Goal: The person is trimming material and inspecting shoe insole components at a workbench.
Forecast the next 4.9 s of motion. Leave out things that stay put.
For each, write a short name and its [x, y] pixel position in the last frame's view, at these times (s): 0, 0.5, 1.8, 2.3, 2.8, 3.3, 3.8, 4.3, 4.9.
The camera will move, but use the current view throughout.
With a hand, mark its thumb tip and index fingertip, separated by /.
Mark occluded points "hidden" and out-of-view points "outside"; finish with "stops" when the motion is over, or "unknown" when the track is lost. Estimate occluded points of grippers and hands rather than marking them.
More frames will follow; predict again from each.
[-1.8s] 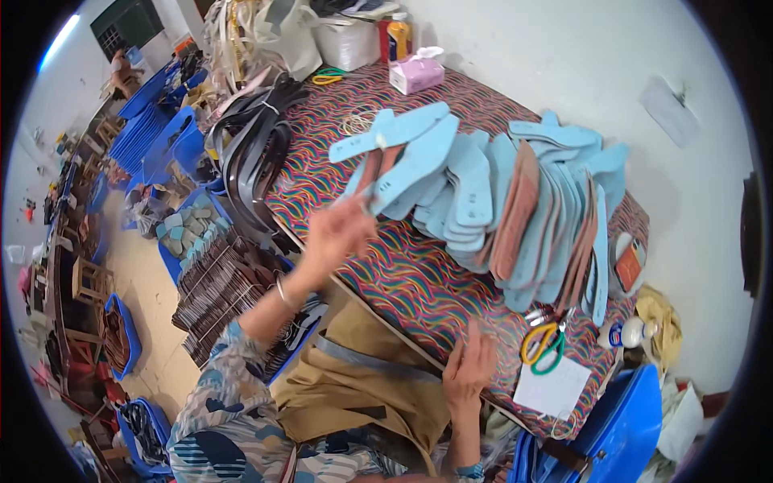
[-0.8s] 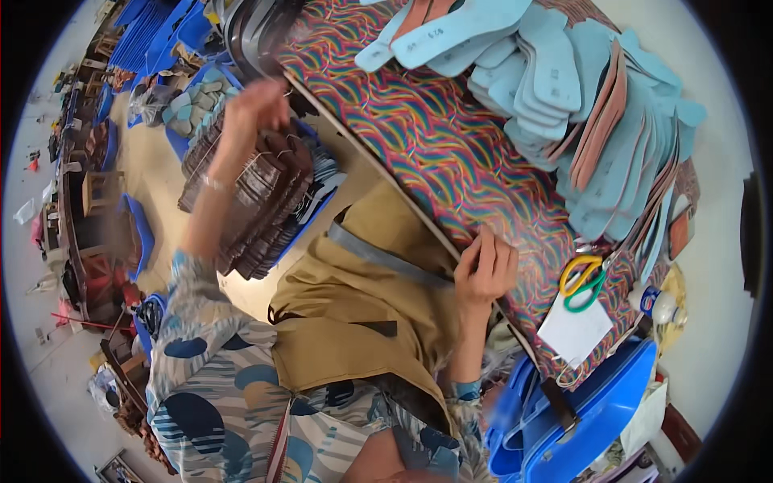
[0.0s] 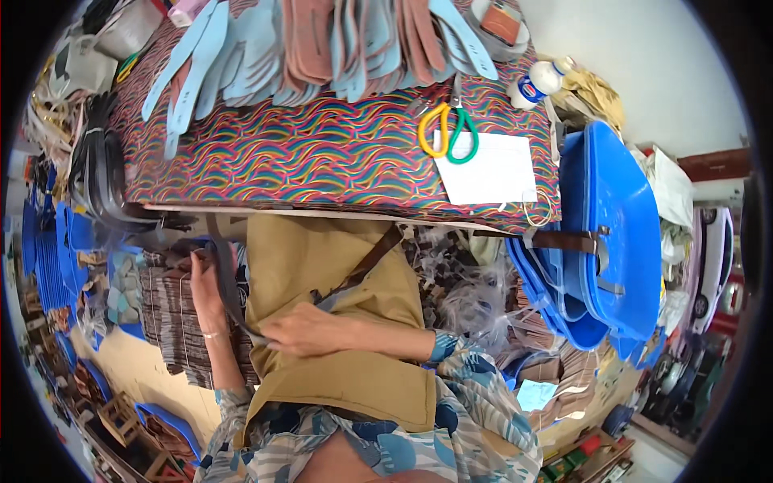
long grey and brown leather straps: [256, 336] [257, 304] [262, 304] [199, 358] [294, 229] [300, 226] [299, 221] [298, 199] [306, 172]
clear plastic film strip: hidden hidden hidden hidden hidden [342, 161] [344, 131] [370, 149] [332, 217]
left hand: [193, 254]/[224, 245] [126, 263]/[133, 249] [114, 277]/[112, 258] [70, 284]/[75, 267] [278, 254]/[299, 244] [280, 252]/[305, 250] [292, 233]/[309, 220] [293, 213]/[317, 201] [297, 191]/[317, 175]
right hand: [275, 343]/[278, 332] [343, 309]/[343, 302] [299, 260]/[295, 235] [230, 357]/[210, 333] [307, 201]/[309, 202] [343, 172]/[332, 172] [328, 171]/[326, 146] [364, 152]/[350, 144] [324, 199]/[319, 189]

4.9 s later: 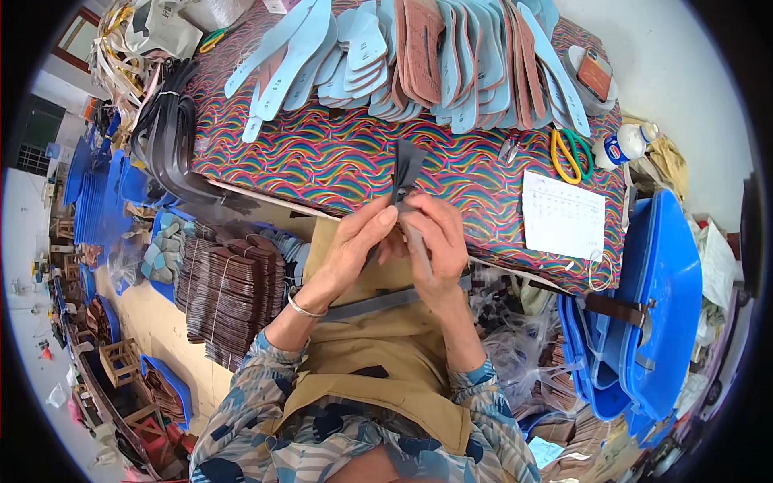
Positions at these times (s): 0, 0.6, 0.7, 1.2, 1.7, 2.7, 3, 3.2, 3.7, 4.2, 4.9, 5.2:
yellow and green scissors: [569, 150] [569, 150] [569, 150] [569, 150] [569, 150] [569, 150] [569, 150] [569, 150] [569, 150] [557, 145] [547, 280] [469, 303]
long grey and brown leather straps: [399, 193] [410, 222] [410, 220] [415, 211] [395, 201] [440, 235] [447, 233] [448, 235] [451, 240] [433, 230] [411, 225] [427, 228]
clear plastic film strip: [417, 245] [454, 247] [453, 248] [418, 264] [408, 275] [397, 286] [378, 302] hidden hidden hidden hidden hidden
left hand: [386, 211]/[408, 198] [401, 204]/[420, 205] [409, 205]/[422, 217] [408, 203]/[419, 215] [387, 179]/[405, 191] [432, 232]/[441, 201] [440, 240]/[437, 195] [444, 242]/[438, 196] [437, 246]/[443, 246] [426, 217]/[440, 241] [413, 216]/[425, 218] [424, 232]/[434, 230]
right hand: [411, 225]/[409, 215] [433, 232]/[434, 221] [430, 235]/[432, 224] [414, 269]/[417, 257] [432, 318]/[430, 314] [459, 239]/[456, 233] [480, 233]/[469, 231] [485, 234]/[474, 221] [477, 236]/[473, 220] [565, 149]/[568, 143] [523, 306]/[542, 258] [454, 329]/[455, 280]

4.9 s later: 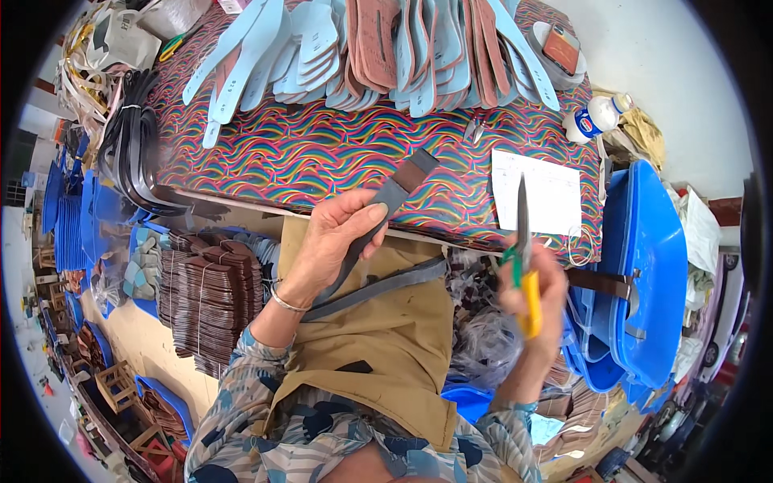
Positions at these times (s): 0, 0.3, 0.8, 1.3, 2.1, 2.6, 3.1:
yellow and green scissors: [523, 260] [445, 290] [442, 291] [442, 292] [422, 300] [412, 309] [447, 193]
long grey and brown leather straps: [374, 215] [391, 217] [400, 241] [403, 241] [391, 268] [403, 281] [314, 292]
left hand: [375, 206]/[389, 206] [389, 221]/[400, 218] [404, 250]/[411, 245] [406, 248]/[415, 241] [401, 278]/[406, 272] [401, 284]/[402, 287] [284, 197]/[307, 190]
right hand: [500, 288]/[516, 237] [431, 318]/[429, 267] [414, 325]/[426, 256] [415, 337]/[432, 260] [402, 310]/[415, 275] [403, 318]/[411, 294] [441, 209]/[463, 182]

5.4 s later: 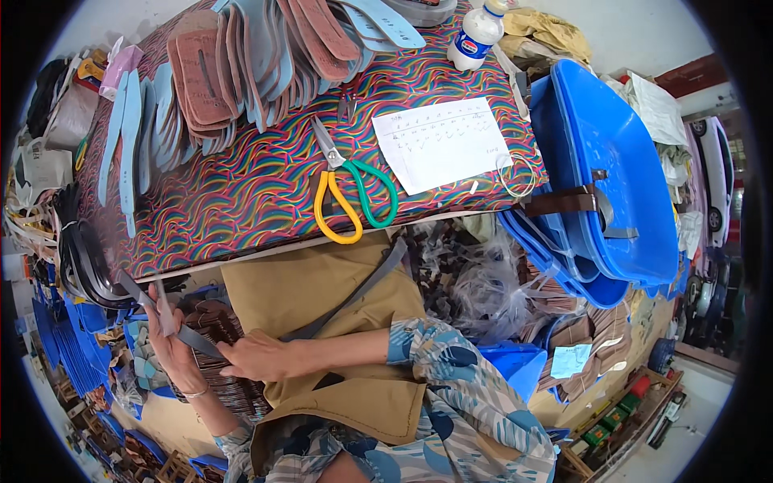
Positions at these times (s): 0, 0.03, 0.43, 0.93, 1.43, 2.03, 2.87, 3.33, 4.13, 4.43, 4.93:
long grey and brown leather straps: [296, 334] [297, 333] [262, 362] [252, 353] [280, 362] [266, 343] [259, 329] [253, 337] [280, 370] [283, 366] [287, 363]
clear plastic film strip: [164, 310] [167, 302] [205, 305] [223, 310] [268, 290] [291, 314] [475, 303] [467, 269] hidden hidden hidden
left hand: [148, 307]/[152, 288] [148, 307]/[151, 287] [211, 314]/[206, 293] [187, 303]/[184, 281] [208, 309]/[221, 292] [150, 305]/[161, 297] [127, 335]/[134, 321] [101, 370]/[99, 355] [230, 314]/[226, 297] [253, 304]/[257, 294] [249, 295]/[263, 283]
right hand: [230, 361]/[231, 346] [230, 363]/[231, 348] [206, 323]/[210, 296] [243, 324]/[242, 313] [310, 288]/[308, 282] [377, 296]/[372, 290] [602, 319]/[608, 316] [314, 328]/[302, 301] [220, 322]/[230, 306] [241, 299]/[256, 294] [255, 287]/[262, 288]

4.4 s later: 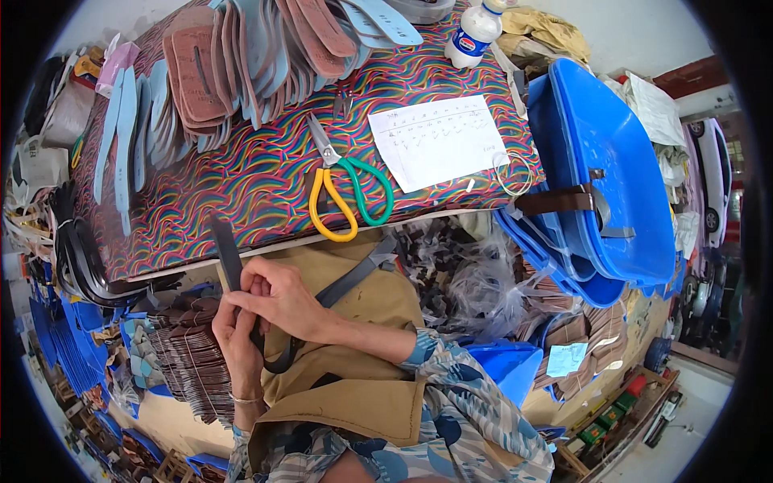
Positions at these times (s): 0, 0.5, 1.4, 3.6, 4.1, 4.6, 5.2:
long grey and brown leather straps: [278, 365] [281, 362] [282, 357] [311, 457] [316, 340] [328, 352] [285, 337]
left hand: [247, 302]/[251, 292] [243, 293]/[257, 280] [239, 280]/[258, 281] [114, 393]/[105, 378] [149, 353]/[141, 343] [142, 331]/[131, 319] [118, 345]/[111, 335]
right hand: [235, 297]/[250, 292] [249, 285]/[255, 286] [262, 273]/[260, 278] [717, 246]/[721, 235] [707, 197]/[711, 192] [728, 217]/[726, 214] [663, 236]/[657, 240]

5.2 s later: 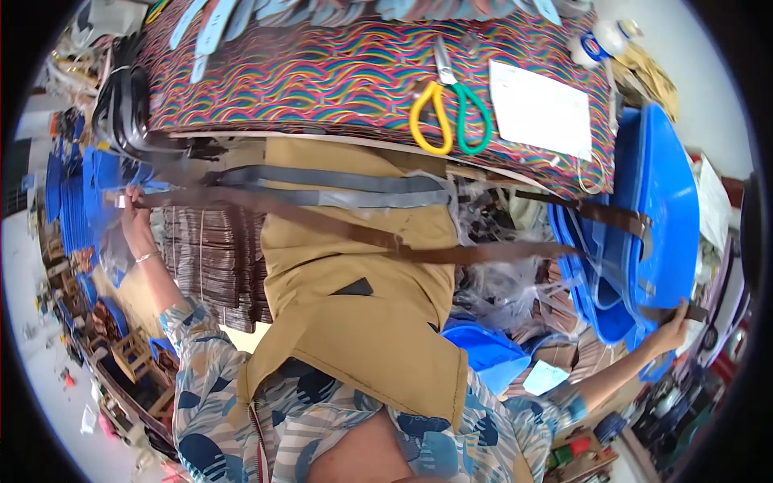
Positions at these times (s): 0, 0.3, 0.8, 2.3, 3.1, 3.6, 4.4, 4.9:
long grey and brown leather straps: [332, 226] [283, 204] [212, 243] [270, 236] [281, 233] [282, 233] [277, 185] [317, 210]
left hand: [128, 204]/[124, 192] [106, 211]/[107, 199] [87, 221]/[88, 196] [239, 169]/[236, 136] [251, 165]/[243, 135] [246, 167]/[254, 144] [209, 171]/[223, 161] [188, 264]/[193, 254]
right hand: [683, 300]/[677, 302] [517, 242]/[528, 227] [298, 266]/[291, 242] [229, 163]/[231, 156] [241, 161]/[242, 156] [247, 161]/[248, 160] [376, 120]/[371, 100] [730, 274]/[727, 271]

